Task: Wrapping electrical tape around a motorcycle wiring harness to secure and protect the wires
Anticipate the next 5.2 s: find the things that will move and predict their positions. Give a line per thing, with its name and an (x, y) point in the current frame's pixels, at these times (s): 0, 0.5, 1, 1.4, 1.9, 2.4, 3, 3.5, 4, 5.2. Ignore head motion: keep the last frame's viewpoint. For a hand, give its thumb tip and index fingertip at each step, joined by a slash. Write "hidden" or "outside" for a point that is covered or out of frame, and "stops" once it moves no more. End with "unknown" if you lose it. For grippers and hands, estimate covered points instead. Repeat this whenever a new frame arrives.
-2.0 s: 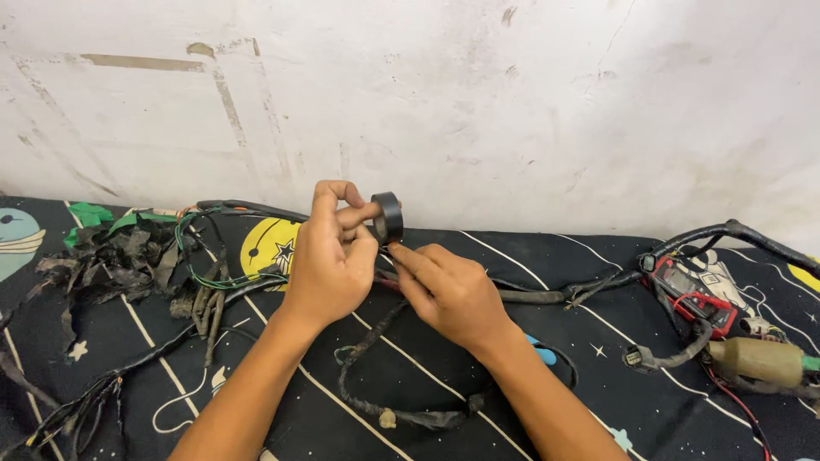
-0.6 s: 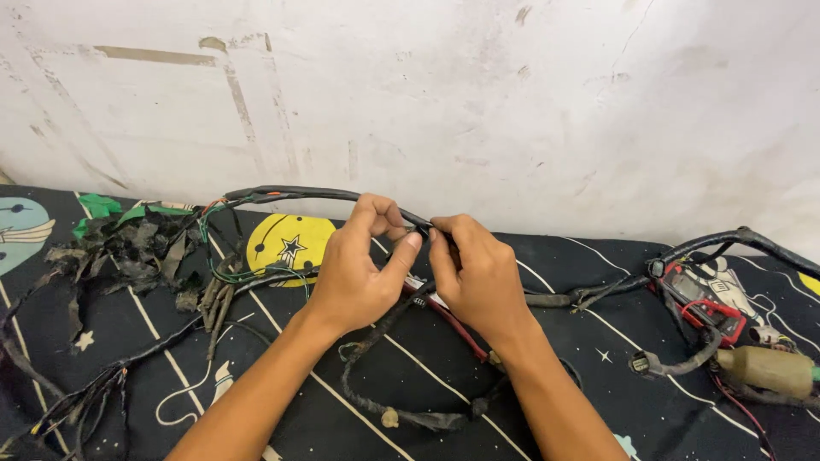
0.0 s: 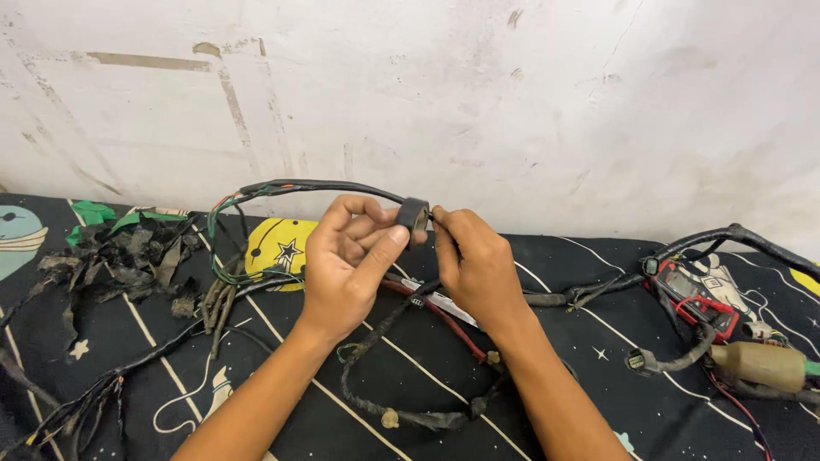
black electrical tape roll: (413, 220) (411, 205) (411, 207) (407, 208) (403, 234) (412, 237) (412, 250) (401, 246) (407, 205) (402, 220)
black motorcycle wiring harness: (436, 220) (431, 244) (428, 256) (423, 250) (433, 241) (436, 243) (440, 239) (442, 221) (435, 225) (421, 257)
left hand: (403, 232)/(384, 219) (382, 265)/(388, 181) (385, 267)/(394, 186) (380, 256)/(402, 186) (385, 254)/(386, 256) (409, 238)/(385, 264) (412, 242)/(401, 259) (397, 230)/(391, 251) (394, 233)/(380, 187) (376, 265)/(407, 197)
right hand: (439, 224)/(433, 222) (425, 245)/(420, 243) (418, 259)/(413, 242) (415, 246)/(406, 232) (425, 239)/(423, 228) (423, 251)/(424, 237) (436, 237)/(433, 237) (441, 221)/(443, 222) (430, 225)/(427, 224) (406, 258)/(405, 239)

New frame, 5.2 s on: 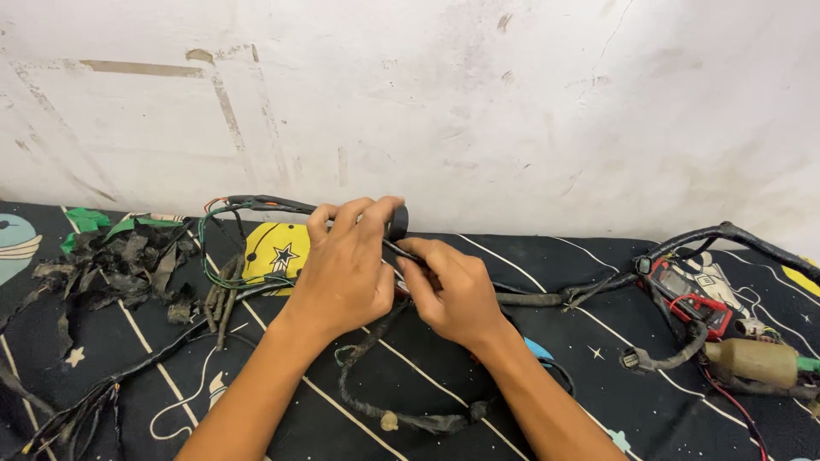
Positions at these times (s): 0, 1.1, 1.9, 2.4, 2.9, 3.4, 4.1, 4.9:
black electrical tape roll: (396, 223) (394, 238) (379, 233) (398, 208) (394, 222) (401, 228) (393, 225) (389, 247)
black motorcycle wiring harness: (415, 259) (429, 233) (418, 223) (417, 244) (415, 263) (426, 242) (426, 242) (412, 230)
left hand: (371, 268)/(400, 200) (398, 235)/(385, 185) (377, 223)/(377, 213) (362, 255)/(372, 191) (362, 251)/(372, 221) (415, 264)/(401, 261) (402, 241)/(389, 244) (394, 240)/(382, 249)
right hand: (401, 261)/(399, 242) (423, 237)/(414, 229) (414, 222)/(409, 217) (407, 245)/(408, 250) (398, 276)/(403, 259) (417, 248)/(413, 228) (419, 248)/(417, 228) (416, 237)/(404, 217)

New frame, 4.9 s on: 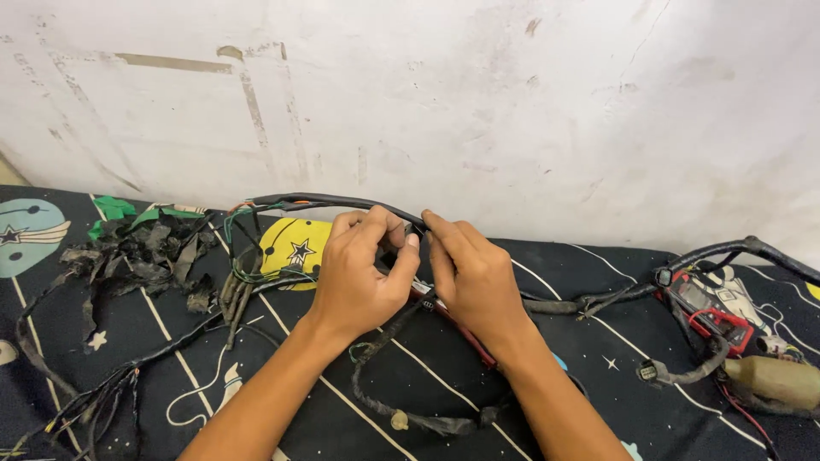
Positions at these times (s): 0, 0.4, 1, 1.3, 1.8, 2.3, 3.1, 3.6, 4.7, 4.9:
black electrical tape roll: (407, 247) (404, 246) (420, 216) (420, 204) (410, 208) (417, 206) (421, 212) (410, 221) (401, 241) (402, 246)
black motorcycle wiring harness: (430, 230) (434, 223) (440, 226) (436, 242) (426, 250) (426, 249) (429, 246) (426, 235) (427, 222) (430, 223)
left hand: (414, 240)/(401, 248) (410, 234)/(396, 248) (419, 254)/(386, 209) (395, 256)/(394, 172) (393, 237)/(402, 174) (388, 249)/(426, 216) (412, 249)/(421, 214) (420, 241)/(402, 242) (398, 224)/(392, 257) (412, 240)/(402, 259)
right hand: (435, 238)/(423, 218) (436, 228)/(426, 210) (434, 227)/(431, 214) (424, 238)/(423, 230) (415, 244)/(412, 234) (417, 248)/(414, 234) (427, 247)/(427, 238) (429, 239)/(425, 224) (433, 227)/(428, 221) (435, 227)/(430, 221)

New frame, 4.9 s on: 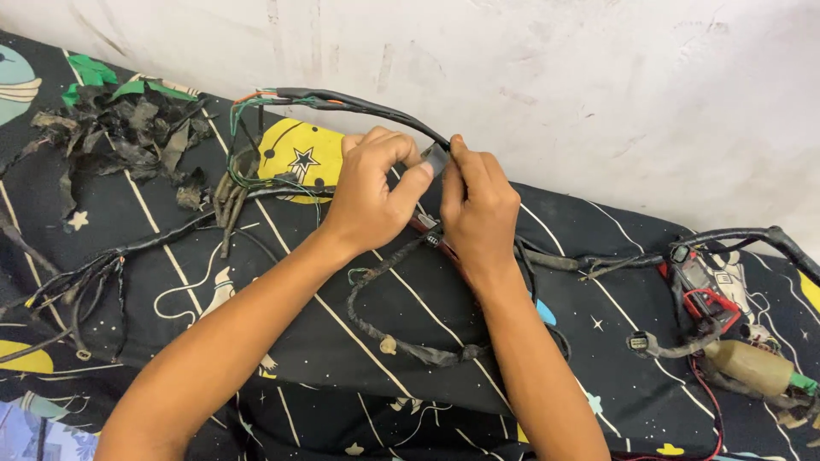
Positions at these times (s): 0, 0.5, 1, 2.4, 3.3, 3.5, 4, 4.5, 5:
black electrical tape roll: (418, 170) (438, 131) (440, 124) (442, 134) (423, 160) (413, 165) (435, 118) (435, 119) (446, 125)
black motorcycle wiring harness: (451, 150) (444, 168) (445, 174) (456, 159) (450, 150) (445, 148) (440, 161) (435, 172) (452, 150)
left hand: (430, 165)/(415, 184) (399, 178)/(433, 126) (410, 170)/(437, 125) (418, 148)/(415, 125) (436, 153)/(423, 137) (428, 144)/(399, 145) (402, 155)/(386, 54) (395, 165)/(430, 74) (409, 157)/(401, 159)
right hand: (456, 156)/(452, 147) (440, 169)/(435, 166) (438, 172)/(436, 162) (455, 163)/(458, 141) (449, 155)/(448, 143) (447, 154)/(445, 140) (438, 164)/(431, 154) (420, 174)/(425, 149) (457, 163)/(450, 144)

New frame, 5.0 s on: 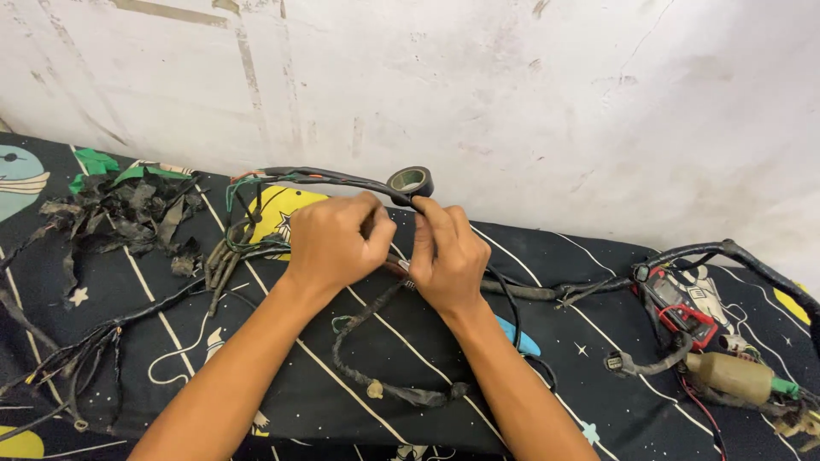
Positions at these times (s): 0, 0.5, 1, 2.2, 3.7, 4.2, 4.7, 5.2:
black electrical tape roll: (410, 184) (415, 193) (398, 199) (379, 205) (420, 166) (412, 198) (388, 210) (387, 217)
left hand: (382, 214)/(376, 216) (405, 213)/(418, 185) (401, 215)/(404, 183) (379, 185)/(352, 176) (385, 204)/(397, 155) (408, 216)/(404, 211) (390, 209)/(387, 220) (402, 206)/(388, 226)

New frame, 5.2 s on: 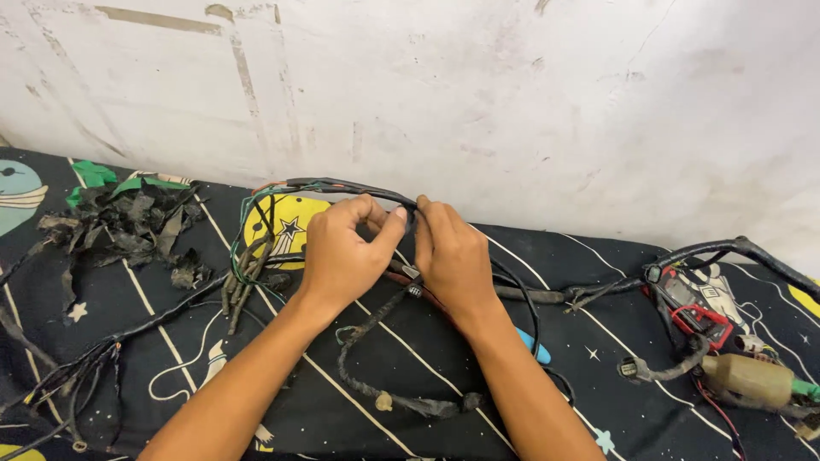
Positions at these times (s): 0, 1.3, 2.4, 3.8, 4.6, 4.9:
black electrical tape roll: (388, 224) (395, 168) (394, 175) (403, 185) (391, 224) (391, 223)
left hand: (403, 212)/(389, 233) (369, 223)/(358, 140) (369, 217)/(362, 141) (409, 213)/(407, 196) (395, 213)/(392, 236) (394, 206)/(392, 232)
right hand: (421, 214)/(418, 208) (409, 211)/(421, 186) (409, 217)/(401, 203) (422, 217)/(419, 203) (418, 211)/(418, 212) (423, 205)/(424, 212)

